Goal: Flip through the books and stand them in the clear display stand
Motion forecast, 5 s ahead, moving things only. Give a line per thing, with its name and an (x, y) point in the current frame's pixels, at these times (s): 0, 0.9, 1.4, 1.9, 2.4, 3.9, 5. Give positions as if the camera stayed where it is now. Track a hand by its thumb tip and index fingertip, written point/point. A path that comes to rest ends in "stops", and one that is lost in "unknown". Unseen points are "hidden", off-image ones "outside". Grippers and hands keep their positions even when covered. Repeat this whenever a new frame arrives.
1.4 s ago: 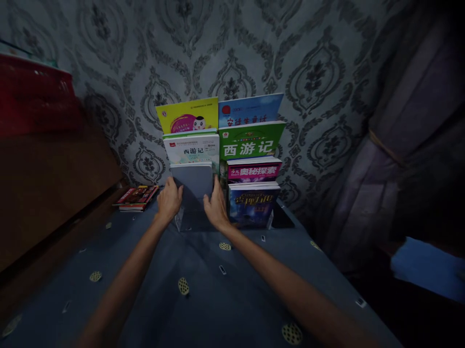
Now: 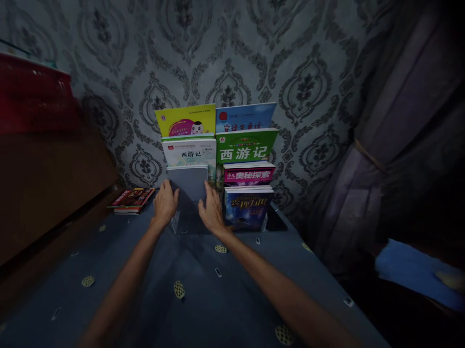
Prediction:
red book with a mask on the cover: (132, 197) (132, 197) (132, 197) (132, 197) (132, 197) (135, 211) (128, 222)
left hand: (176, 189)/(172, 184) (177, 191)/(171, 185) (176, 192)/(170, 187) (176, 197)/(169, 190) (156, 211)/(152, 205) (126, 230)/(129, 222) (127, 223)/(120, 224)
right hand: (202, 200)/(204, 180) (203, 202)/(203, 181) (204, 205)/(201, 186) (203, 209)/(200, 192) (205, 227)/(200, 212) (202, 258)/(195, 253) (202, 259)/(194, 255)

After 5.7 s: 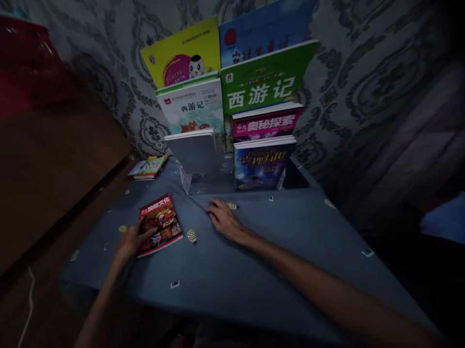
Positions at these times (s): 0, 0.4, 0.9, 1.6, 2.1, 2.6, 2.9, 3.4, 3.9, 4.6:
red book with a mask on the cover: (159, 225) (198, 245) (253, 249) stops
left hand: (154, 228)/(146, 219) (188, 249)/(179, 228) (236, 251)/(227, 226) (225, 223)/(229, 218) (225, 223)/(230, 215) (227, 223)/(229, 215) (228, 223)/(230, 217) (243, 218)/(244, 213) (265, 219)/(271, 214) (271, 240)/(285, 240)
right hand: (211, 215)/(204, 212) (216, 222)/(210, 215) (261, 223)/(252, 214) (239, 228)/(221, 211) (236, 226)/(223, 209) (269, 217)/(255, 206) (272, 209)/(260, 200) (273, 208)/(263, 198) stops

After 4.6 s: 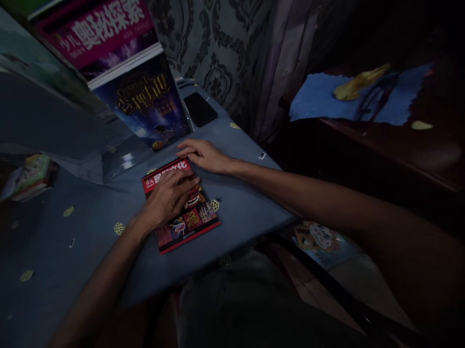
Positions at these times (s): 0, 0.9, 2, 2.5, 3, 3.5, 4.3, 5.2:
left hand: (190, 188)/(203, 180) (203, 227)/(224, 222) (131, 181)/(137, 164) (131, 184)/(139, 167) (133, 183)/(140, 167) (136, 183)/(146, 174) (153, 195)/(152, 185) (148, 194)/(145, 179)
right hand: (190, 157)/(174, 151) (191, 158)/(175, 151) (164, 187)/(146, 189) (161, 201)/(141, 207) (171, 241)/(146, 251) (179, 263)/(156, 267) (219, 247)/(189, 246) (201, 210)/(188, 200)

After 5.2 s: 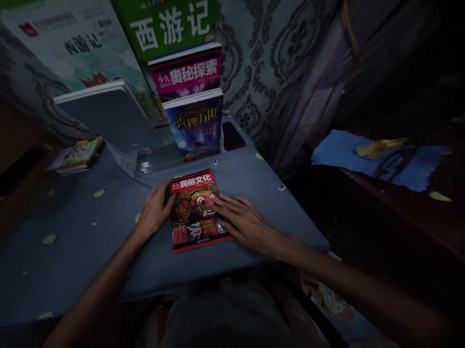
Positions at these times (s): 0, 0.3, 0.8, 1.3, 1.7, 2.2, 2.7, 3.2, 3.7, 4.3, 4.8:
red book with a mask on the cover: (198, 209) (199, 208) (199, 208) (181, 159) (200, 203) stops
left hand: (175, 194)/(174, 181) (171, 189)/(168, 177) (178, 192)/(180, 184) (153, 163)/(158, 147) (171, 223)/(194, 215) (175, 195)/(182, 188) (176, 196)/(181, 189) (175, 195)/(180, 189) (207, 178)/(212, 170) (218, 211)/(229, 204) (214, 225)/(229, 220)
right hand: (220, 221)/(209, 209) (211, 202)/(201, 192) (212, 198)/(212, 173) (217, 159)/(205, 151) (222, 203)/(213, 205) (205, 194)/(183, 184) (185, 192)/(167, 177) (220, 174)/(205, 162) (220, 170)/(208, 156) (222, 173)/(208, 158) (221, 175)/(206, 161)

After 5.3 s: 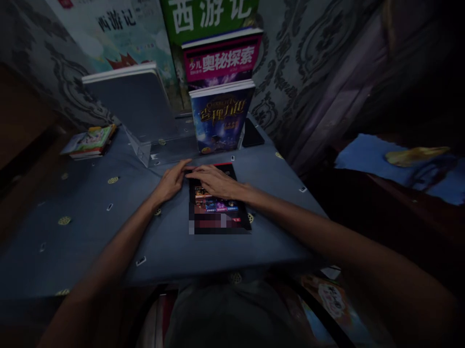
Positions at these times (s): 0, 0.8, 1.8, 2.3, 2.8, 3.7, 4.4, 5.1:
red book with a mask on the cover: (217, 198) (217, 198) (218, 197) (216, 236) (215, 176) (199, 186) stops
left hand: (184, 173)/(193, 160) (185, 174)/(194, 161) (195, 188)/(199, 176) (195, 224)/(203, 203) unknown
right hand: (202, 181)/(184, 178) (206, 234)/(183, 236) (245, 241)/(232, 207) (253, 271)/(235, 260) (250, 174)/(242, 178) (228, 165)/(219, 166) (234, 173)/(226, 176) (236, 196)/(228, 192)

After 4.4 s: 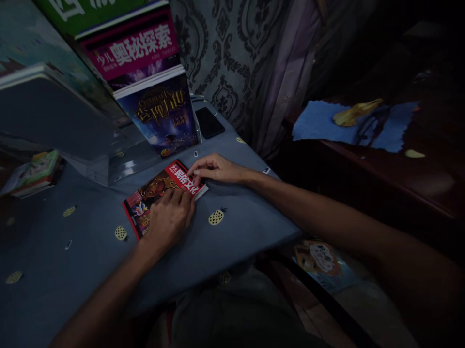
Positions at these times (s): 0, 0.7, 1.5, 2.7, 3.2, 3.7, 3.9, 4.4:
red book with a mask on the cover: (164, 194) (162, 194) (161, 201) (164, 200) (175, 202) stops
left hand: (192, 198)/(189, 201) (186, 202)/(186, 198) (167, 242)/(161, 218) (145, 208)/(149, 199) (155, 206)/(155, 200) (157, 190)/(153, 181) (158, 190)/(155, 181) (158, 189)/(157, 180)
right hand: (193, 173)/(186, 178) (201, 196)/(192, 195) (195, 181)/(188, 183) (166, 221)/(166, 219) (187, 179)/(184, 176) (181, 179)/(179, 164) (184, 198)/(177, 166) unknown

